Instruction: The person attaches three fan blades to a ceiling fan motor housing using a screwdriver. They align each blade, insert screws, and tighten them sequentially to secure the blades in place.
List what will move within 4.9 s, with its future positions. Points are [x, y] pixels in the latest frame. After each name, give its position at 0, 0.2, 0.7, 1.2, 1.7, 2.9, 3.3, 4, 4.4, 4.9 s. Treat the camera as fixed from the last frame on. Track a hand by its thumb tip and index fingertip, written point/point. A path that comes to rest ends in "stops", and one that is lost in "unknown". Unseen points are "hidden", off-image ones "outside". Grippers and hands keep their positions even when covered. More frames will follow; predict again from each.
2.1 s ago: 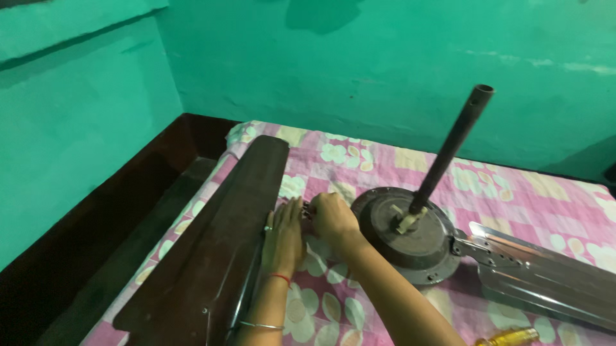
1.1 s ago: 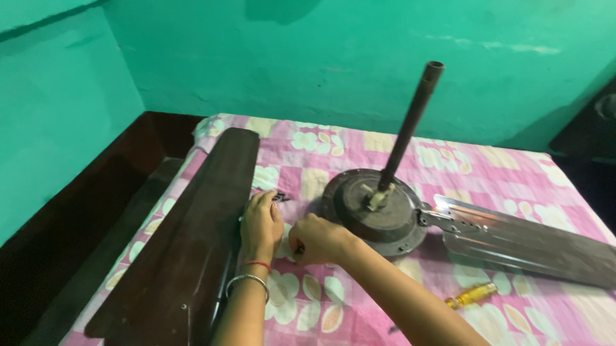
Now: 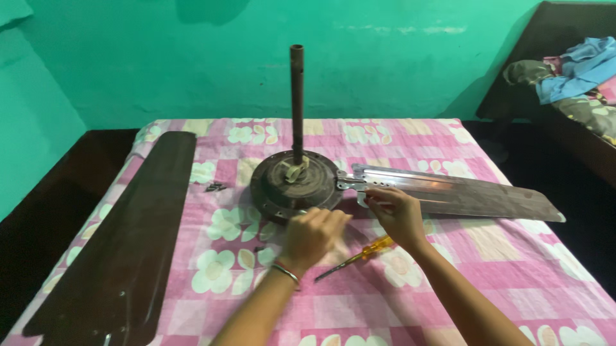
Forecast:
glossy brown fan blade: [448, 196] [448, 196] [446, 196] [457, 195] [455, 195] [451, 198] [452, 198] [466, 185] stops
small dark screw: [367, 191] [374, 184] [356, 177] [345, 172] [340, 172] hidden hidden hidden hidden hidden
left hand: [345, 216]/[336, 220] [369, 216]/[362, 221] [371, 203]/[378, 206] [376, 207]/[384, 208] [375, 202]/[384, 204] [348, 171]/[348, 170] [344, 166]/[347, 165] stops
right hand: [368, 202]/[366, 189] [378, 192]/[377, 182] [361, 179]/[359, 172] [349, 174]/[347, 167] [346, 173]/[342, 166] [431, 186]/[466, 174] [448, 196]/[459, 202] [447, 176]/[452, 175] stops

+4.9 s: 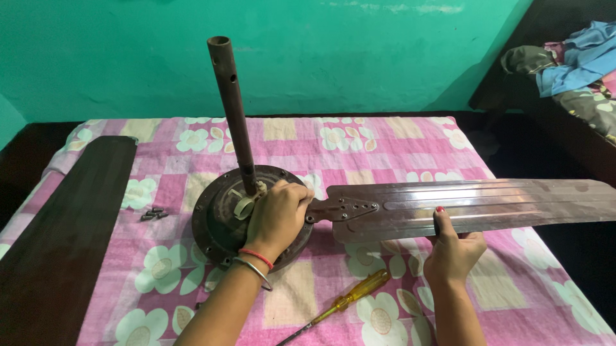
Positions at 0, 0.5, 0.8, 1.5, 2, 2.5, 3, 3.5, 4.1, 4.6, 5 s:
yellow-handled screwdriver: [338, 306] [338, 306] [338, 306] [338, 306] [338, 306] [338, 306] [338, 306] [322, 294] [258, 207] [286, 155] [290, 148]
glossy brown fan blade: [462, 207] [453, 216] [444, 219] [445, 224] [448, 222] [450, 223] [447, 225] [445, 226] [448, 226] stops
left hand: [308, 198]/[312, 197] [309, 197]/[312, 198] [304, 199]/[313, 199] [304, 201]/[313, 199] [308, 202]/[311, 202] [308, 205]/[314, 200] [303, 227]/[308, 215] [310, 304]/[311, 297] [276, 201]/[254, 166] [300, 149]/[276, 97] [301, 143]/[276, 92]
right hand: [442, 209]/[447, 209] [433, 215]/[439, 218] [425, 221]/[488, 238] [320, 205]/[317, 190] [317, 204]/[316, 190] [317, 203]/[318, 188] [309, 205]/[311, 193] [310, 204]/[309, 194] stops

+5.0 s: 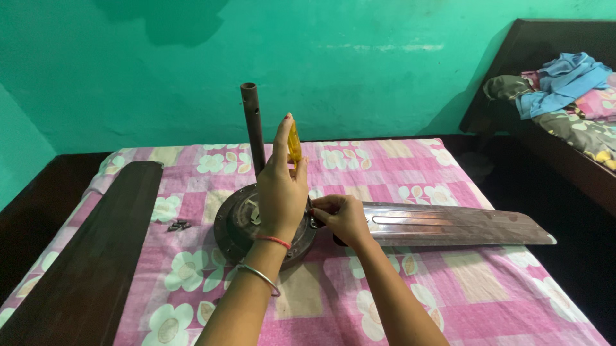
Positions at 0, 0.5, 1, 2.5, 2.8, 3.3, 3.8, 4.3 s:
yellow-handled screwdriver: [296, 158] [308, 157] [307, 155] [316, 146] [325, 144] [320, 136] [316, 137] [313, 139]
left hand: [304, 156]/[285, 117] [314, 156]/[302, 117] [315, 156]/[303, 114] [332, 141]/[321, 109] [337, 139]/[333, 110] [331, 135]/[324, 108] [328, 130]/[323, 97] [325, 137]/[314, 106]

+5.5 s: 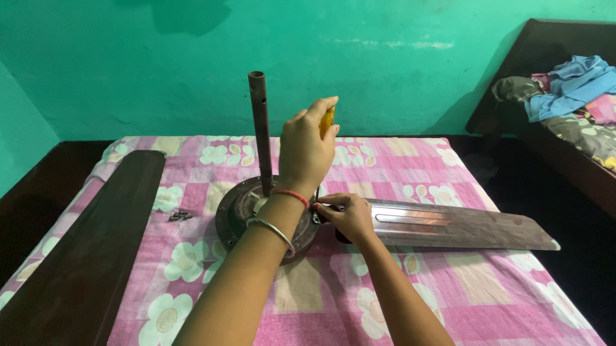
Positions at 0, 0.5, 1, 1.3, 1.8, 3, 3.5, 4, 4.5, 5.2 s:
glossy brown fan blade: [439, 226] [440, 225] [439, 225] [438, 225] [439, 224] [439, 226] [440, 224] [440, 223] [437, 223] [469, 211]
left hand: [337, 123]/[332, 93] [336, 116]/[331, 92] [339, 122]/[330, 100] [340, 121]/[333, 94] [327, 124]/[319, 96] [341, 128]/[339, 98] [341, 124]/[335, 90] [341, 132]/[334, 100] [342, 131]/[343, 98] [334, 129]/[326, 98]
right hand: [317, 206]/[318, 200] [318, 205]/[319, 199] [317, 205]/[318, 200] [317, 205]/[318, 198] [317, 205]/[319, 200] [318, 206]/[319, 199] [319, 205]/[319, 199] [327, 207]/[322, 198] [414, 222]/[478, 235] [418, 216]/[419, 212]

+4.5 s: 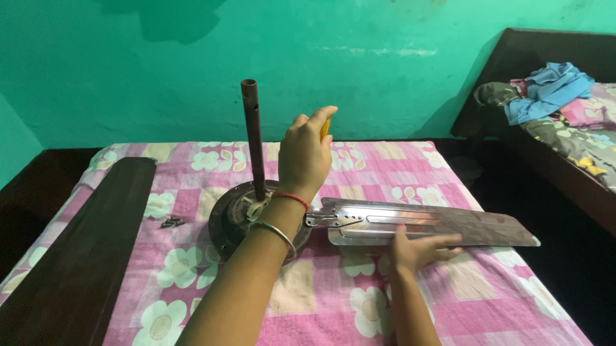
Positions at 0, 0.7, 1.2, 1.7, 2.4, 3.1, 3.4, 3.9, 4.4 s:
yellow-handled screwdriver: [323, 133] [313, 140] [315, 133] [322, 124] [319, 124] [322, 129] [317, 134] stops
glossy brown fan blade: [424, 224] [453, 212] stops
left hand: [330, 137]/[331, 105] [323, 134]/[315, 105] [327, 133]/[320, 107] [326, 127]/[322, 95] [323, 127]/[319, 95] [327, 135]/[324, 100] [327, 133]/[322, 98] [325, 134]/[319, 102] [328, 136]/[324, 105]
right hand: [402, 224]/[462, 235] [405, 218]/[407, 214] stops

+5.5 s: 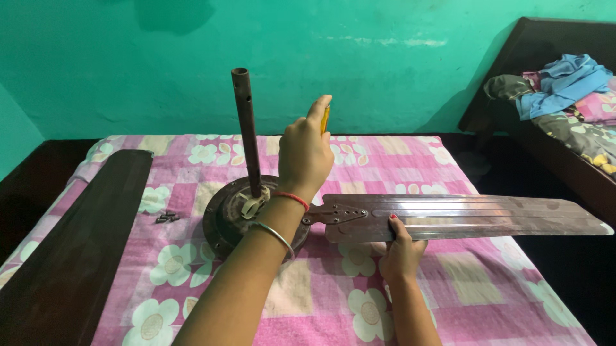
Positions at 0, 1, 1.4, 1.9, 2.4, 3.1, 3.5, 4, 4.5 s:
yellow-handled screwdriver: [323, 125] [312, 138] [287, 155] [304, 287] [313, 303] stops
glossy brown fan blade: [456, 216] [453, 215] [452, 215] [454, 220] [443, 219] [437, 210] stops
left hand: [327, 135]/[326, 95] [320, 141]/[313, 98] [299, 151]/[284, 113] [290, 290]/[280, 276] [300, 259]/[296, 227] [305, 245]/[301, 215] stops
right hand: [395, 218]/[402, 215] [386, 223]/[386, 216] [379, 222]/[376, 220] [373, 224]/[360, 222] [363, 223]/[358, 223] [365, 221]/[358, 222] [362, 218]/[354, 224] [352, 221]/[350, 220] [353, 221]/[350, 223]

